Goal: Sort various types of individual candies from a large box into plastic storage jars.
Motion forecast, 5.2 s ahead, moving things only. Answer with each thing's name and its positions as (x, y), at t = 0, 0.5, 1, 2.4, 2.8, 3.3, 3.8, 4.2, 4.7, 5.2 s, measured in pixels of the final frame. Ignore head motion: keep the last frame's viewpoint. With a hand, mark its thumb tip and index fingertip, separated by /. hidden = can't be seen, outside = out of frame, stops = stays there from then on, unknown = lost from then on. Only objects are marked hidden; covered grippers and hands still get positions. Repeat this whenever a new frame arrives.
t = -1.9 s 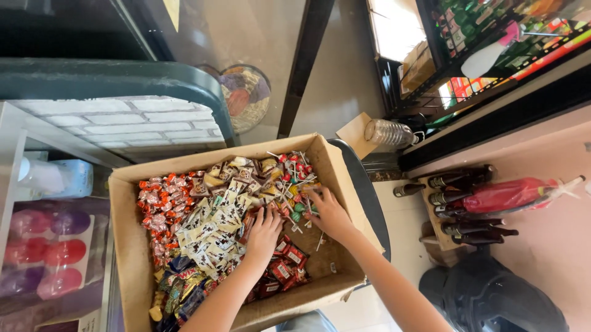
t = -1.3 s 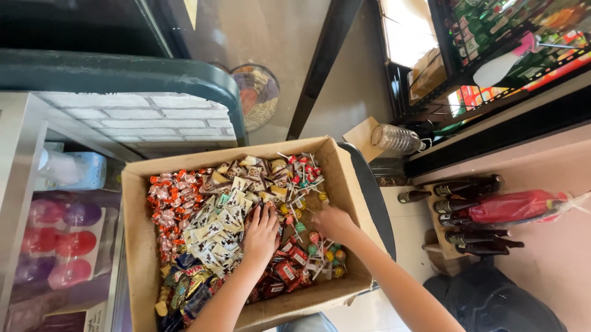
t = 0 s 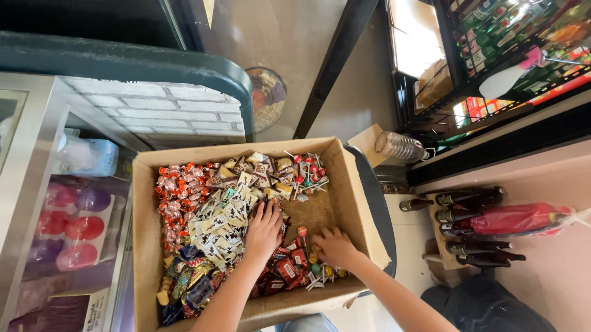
light blue jar lid: hidden hidden hidden hidden hidden outside (77, 198) (195, 300) outside (197, 230)
bunch of assorted lollipops: (323, 263) (320, 262) (319, 250) hidden hidden hidden hidden (296, 246) stops
left hand: (280, 233)/(277, 213) (279, 232)/(279, 210) (280, 228)/(281, 211) outside outside (39, 242)/(39, 226) outside outside/(21, 323) outside outside/(96, 308)
right hand: (317, 255)/(314, 239) (304, 247)/(304, 236) (317, 277)/(311, 260) outside outside outside (156, 205)/(152, 175) (220, 278)/(205, 263) outside (164, 271)/(190, 225)

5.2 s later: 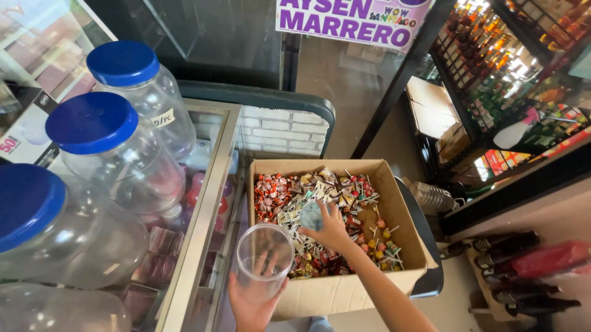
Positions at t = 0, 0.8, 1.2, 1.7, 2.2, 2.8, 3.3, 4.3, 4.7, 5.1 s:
small clear plastic jar: (262, 266) (323, 247) stops
light blue jar lid: (312, 216) (277, 205) stops
red lollipop: hidden hidden hidden hidden hidden (394, 231) (381, 240) (320, 254) (322, 259) (317, 267)
red lollipop: hidden hidden hidden hidden hidden (368, 249) (356, 244) (302, 258) (304, 262) (306, 264)
left hand: (230, 272)/(265, 252) (283, 249)/(279, 242) (313, 244)/(310, 232) (384, 246)/(390, 237) (374, 249)/(377, 237) (378, 244)/(380, 241) (368, 236)/(370, 237) (315, 261)/(313, 260) (328, 266)/(322, 262) (385, 266)/(380, 264)
right hand: (301, 235)/(314, 206) (336, 236)/(323, 228) (334, 238)/(327, 228) (396, 219)/(387, 212) (395, 251)/(393, 251) (416, 227)/(412, 225) (382, 242)/(383, 235) (335, 255)/(331, 253) (342, 264)/(342, 261) (378, 237)/(373, 233)

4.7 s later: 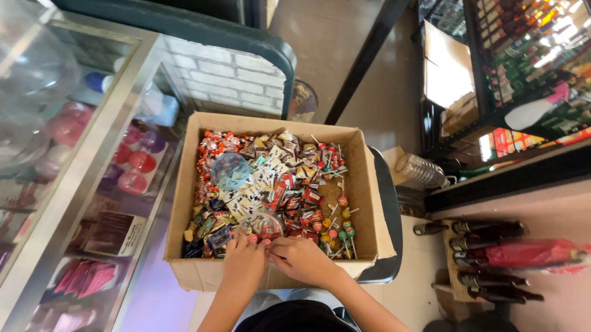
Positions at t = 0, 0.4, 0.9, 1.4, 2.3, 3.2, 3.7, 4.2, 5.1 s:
red lollipop: hidden hidden hidden (352, 232) (290, 232) (271, 240) hidden hidden hidden
red lollipop: hidden hidden hidden hidden (264, 224) (257, 235) (258, 233) hidden hidden
red lollipop: (343, 201) (343, 201) (343, 201) (343, 201) (343, 201) (343, 201) (343, 201) (351, 211) (373, 235)
left hand: (265, 254)/(261, 248) (325, 270)/(321, 266) (323, 231)/(326, 225) (320, 225)/(327, 214) (263, 234)/(262, 226) (264, 252)/(258, 244) (262, 249)/(263, 251) (340, 236)/(338, 234) (340, 255)/(354, 232)
right hand: (274, 259)/(276, 255) (338, 227)/(335, 222) (338, 242)/(333, 240) (359, 232)/(357, 226) (309, 244)/(302, 236) (267, 257)/(274, 258) (332, 229)/(326, 223) (347, 208)/(345, 194) (376, 229)/(370, 222)

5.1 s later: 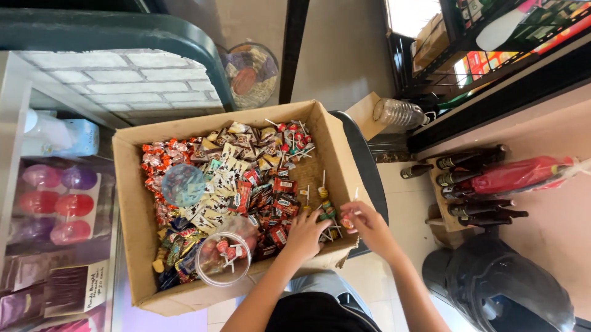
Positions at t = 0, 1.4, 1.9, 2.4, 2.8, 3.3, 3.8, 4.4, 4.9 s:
red lollipop: (347, 221) (349, 220) (347, 220) (347, 225) (348, 223) (344, 231) (306, 225) (234, 254) hidden
yellow lollipop: (323, 193) (323, 193) (323, 193) (323, 193) (323, 193) (327, 182) (280, 221) (194, 267) (216, 255)
left hand: (320, 246)/(329, 219) (293, 245)/(295, 219) (288, 234)/(289, 233) (299, 241)/(299, 232) (309, 208)/(308, 193) (328, 185)/(325, 180) (280, 221)/(284, 209) (213, 264)/(213, 254) (235, 253)/(236, 253)
right hand: (349, 215)/(342, 208) (352, 217)/(347, 209) (351, 217)/(347, 209) (353, 216)/(348, 208) (354, 215)/(350, 211) (364, 225)/(365, 218) (334, 224)/(332, 218) (238, 262)/(234, 254) (246, 264)/(244, 258)

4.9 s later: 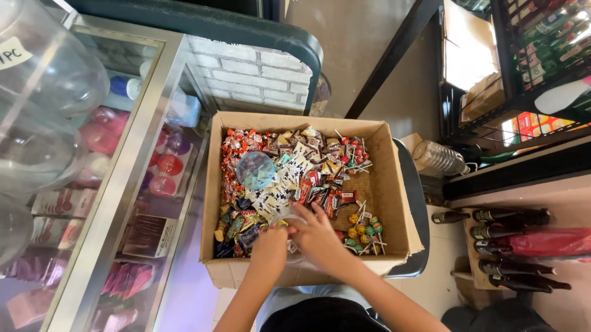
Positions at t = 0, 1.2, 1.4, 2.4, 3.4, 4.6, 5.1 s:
yellow lollipop: hidden hidden hidden (389, 224) (379, 254) hidden hidden
yellow lollipop: hidden hidden hidden hidden (368, 233) (273, 230) (280, 224)
left hand: (283, 237)/(283, 237) (363, 250)/(358, 249) (364, 245)/(362, 244) (359, 232)/(358, 216) (372, 234)/(368, 233) (263, 239)/(268, 230) (294, 237)/(295, 233)
right hand: (299, 244)/(296, 239) (369, 225)/(357, 211) (364, 220)/(353, 211) (403, 237)/(398, 228) (399, 275)/(390, 265) (275, 251)/(282, 247) (302, 249)/(300, 234)

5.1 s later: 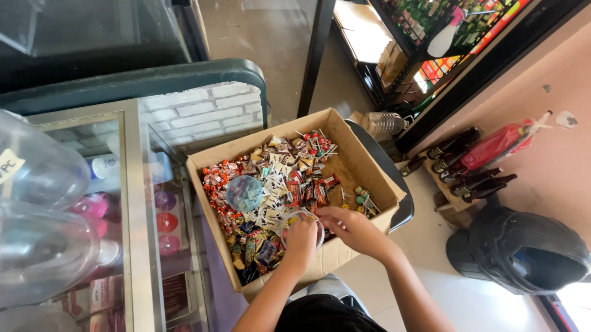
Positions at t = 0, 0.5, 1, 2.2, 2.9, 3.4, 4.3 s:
yellow lollipop: hidden hidden hidden (375, 185) (312, 213) hidden hidden
yellow lollipop: hidden hidden hidden (355, 197) (301, 210) (287, 211) (300, 216)
left hand: (311, 226)/(309, 222) (306, 241)/(304, 240) (350, 200)/(346, 195) (345, 197)/(342, 198) (294, 218)/(294, 215) (280, 222)/(280, 215) (311, 226)/(306, 216)
right hand: (327, 222)/(319, 212) (348, 212)/(339, 202) (366, 200)/(360, 195) (393, 189)/(391, 187) (325, 214)/(318, 210) (299, 228)/(298, 225) (332, 214)/(327, 207)

